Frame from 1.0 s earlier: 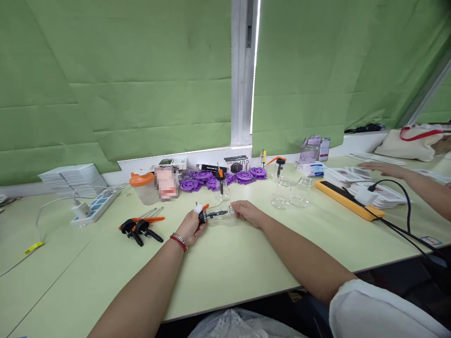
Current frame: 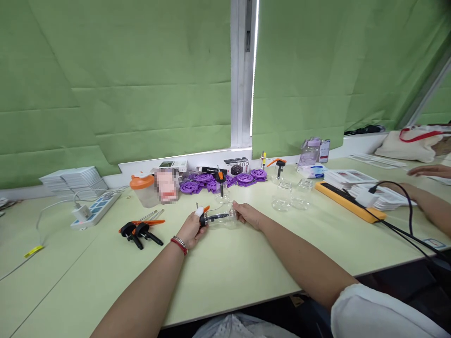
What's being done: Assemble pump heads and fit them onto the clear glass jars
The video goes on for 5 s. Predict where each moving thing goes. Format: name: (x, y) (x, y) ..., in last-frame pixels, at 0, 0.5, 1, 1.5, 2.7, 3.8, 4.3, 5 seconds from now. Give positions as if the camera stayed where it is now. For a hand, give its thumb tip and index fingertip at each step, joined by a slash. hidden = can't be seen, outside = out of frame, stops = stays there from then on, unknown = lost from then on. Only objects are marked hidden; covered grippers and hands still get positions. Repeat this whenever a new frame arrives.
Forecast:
clear glass jar: (223, 217) (223, 215) (223, 217) (223, 217) (240, 191) (237, 186) stops
black and orange pump head: (204, 219) (203, 218) (203, 219) (203, 218) (239, 174) stops
clear glass jar: (281, 198) (281, 198) (281, 198) (281, 198) (281, 198) (268, 191) (251, 196) (238, 206)
black and orange pump head: (142, 229) (142, 229) (142, 229) (142, 229) (147, 227) (196, 222) (196, 221) (195, 211)
left hand: (204, 207)/(206, 218) (202, 206)/(205, 218) (205, 208)/(206, 217) (205, 207)/(205, 215) (177, 218)/(166, 215) (204, 227)/(200, 213) (204, 231)/(204, 213) (205, 219)/(200, 207)
right hand: (233, 203)/(234, 216) (231, 208)/(230, 212) (230, 214)/(227, 208) (230, 212)/(228, 209) (238, 195)/(246, 187) (259, 200)/(276, 187) (247, 208)/(260, 192) (252, 213)/(242, 194)

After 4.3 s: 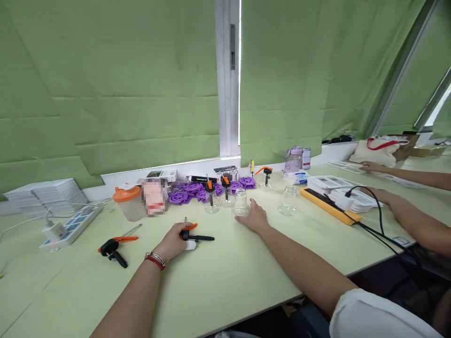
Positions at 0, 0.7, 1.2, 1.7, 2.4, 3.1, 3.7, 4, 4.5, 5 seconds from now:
clear glass jar: (241, 205) (228, 216) (222, 221) (217, 226) stops
black and orange pump head: (185, 234) (184, 224) (190, 226) (195, 227) (196, 230) stops
left hand: (194, 244)/(194, 225) (195, 231)/(189, 219) (200, 235)/(195, 220) (205, 238)/(202, 221) (197, 221)/(196, 224) (192, 220)/(198, 231) (196, 222)/(199, 231) stops
right hand: (237, 217)/(250, 200) (243, 222)/(232, 203) (234, 228)/(226, 208) (229, 235)/(219, 213) (229, 236)/(217, 218) (223, 241)/(220, 214) (225, 227)/(222, 208) (228, 216)/(221, 216) (228, 221)/(222, 215) (228, 223)/(223, 214)

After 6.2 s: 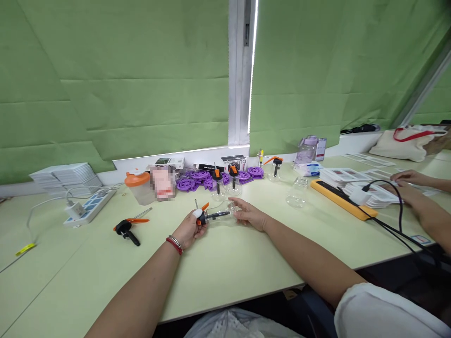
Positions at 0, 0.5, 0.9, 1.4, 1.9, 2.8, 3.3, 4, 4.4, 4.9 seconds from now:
clear glass jar: (222, 214) (222, 214) (222, 214) (222, 215) (223, 216) (258, 187) (250, 187) (249, 183) stops
black and orange pump head: (202, 217) (202, 217) (201, 218) (201, 218) (202, 219) (253, 170) (250, 172) stops
clear glass jar: (297, 192) (297, 192) (297, 192) (297, 192) (297, 192) (297, 192) (297, 192) (290, 188) (287, 185) (282, 182)
black and orange pump head: (123, 227) (123, 227) (123, 227) (123, 227) (123, 227) (125, 229) (127, 229) (150, 224) (169, 222) (186, 219)
left hand: (202, 210)/(206, 215) (202, 210)/(205, 216) (202, 210)/(205, 216) (202, 210)/(205, 215) (203, 211)/(205, 216) (158, 214)/(150, 213) (160, 215)/(151, 213) (159, 219)/(151, 218) (176, 216)/(173, 216) (191, 216)/(188, 216)
right hand: (233, 211)/(229, 203) (233, 212)/(229, 205) (232, 215)/(228, 204) (232, 215)/(229, 204) (230, 210)/(229, 211) (251, 191)/(263, 183) (246, 191)/(254, 185) (280, 186)/(301, 174) (279, 196)/(297, 188) (273, 192)/(291, 185)

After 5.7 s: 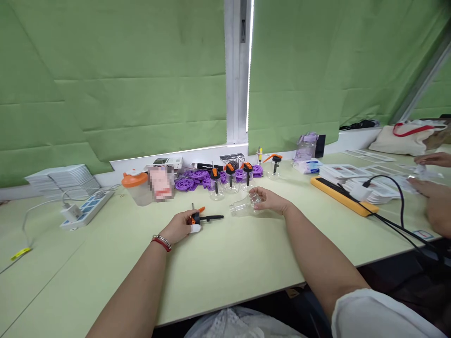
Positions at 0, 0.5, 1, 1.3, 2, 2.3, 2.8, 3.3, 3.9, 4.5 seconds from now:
clear glass jar: (246, 205) (236, 204) (228, 208) (227, 208) (227, 210) (226, 209) (223, 214) (225, 218) (220, 214) (218, 214)
black and orange pump head: (195, 218) (200, 214) (206, 214) (204, 213) (204, 215) (205, 214) (202, 217) (203, 216) (199, 215) (197, 215)
left hand: (202, 227)/(202, 213) (208, 222)/(205, 208) (212, 223)/(210, 208) (210, 218)/(210, 210) (209, 218)/(211, 209) (204, 208)/(203, 203) (199, 205)/(205, 217) (201, 206)/(205, 217) (197, 205)/(201, 213) (196, 205)/(200, 217)
right hand: (254, 209)/(250, 194) (242, 207)/(240, 196) (234, 213)/(232, 200) (233, 213)/(231, 200) (235, 219)/(230, 198) (234, 220)/(230, 197) (227, 218)/(226, 203) (226, 199)/(224, 208) (227, 199)/(225, 211) (228, 203)/(228, 211)

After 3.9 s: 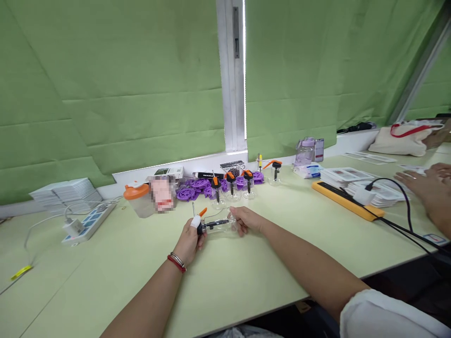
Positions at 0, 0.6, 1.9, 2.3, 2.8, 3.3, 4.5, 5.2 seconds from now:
right hand: (229, 208)/(228, 220) (230, 212)/(231, 221) (231, 220)/(225, 210) (229, 210)/(231, 224) (229, 218)/(225, 214) (231, 220)/(225, 205) (227, 209)/(236, 222) (225, 209)/(223, 209)

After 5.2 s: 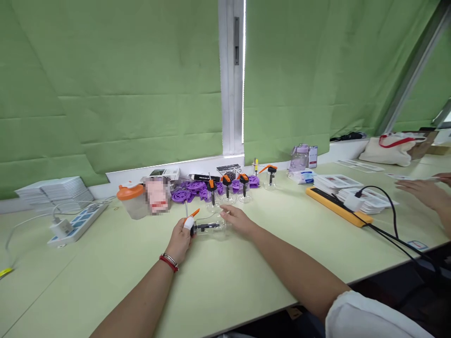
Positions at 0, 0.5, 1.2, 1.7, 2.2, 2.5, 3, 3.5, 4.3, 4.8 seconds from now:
clear glass jar: (214, 226) (242, 196) (259, 196) stops
black and orange pump head: (192, 227) (242, 182) (260, 181) stops
clear glass jar with pump head: (213, 196) (213, 196) (213, 196) (209, 196) (197, 226) (191, 236) stops
left hand: (193, 219)/(195, 222) (204, 232)/(197, 212) (209, 223)/(198, 210) (216, 201)/(207, 192) (199, 231)/(201, 214) (195, 228)/(199, 218) (194, 217)/(195, 214) stops
right hand: (220, 212)/(218, 212) (236, 206)/(245, 186) (256, 201)/(260, 188) (252, 202)/(260, 185) (233, 191)/(230, 200) (213, 196)/(220, 206) (214, 206)/(219, 215) stops

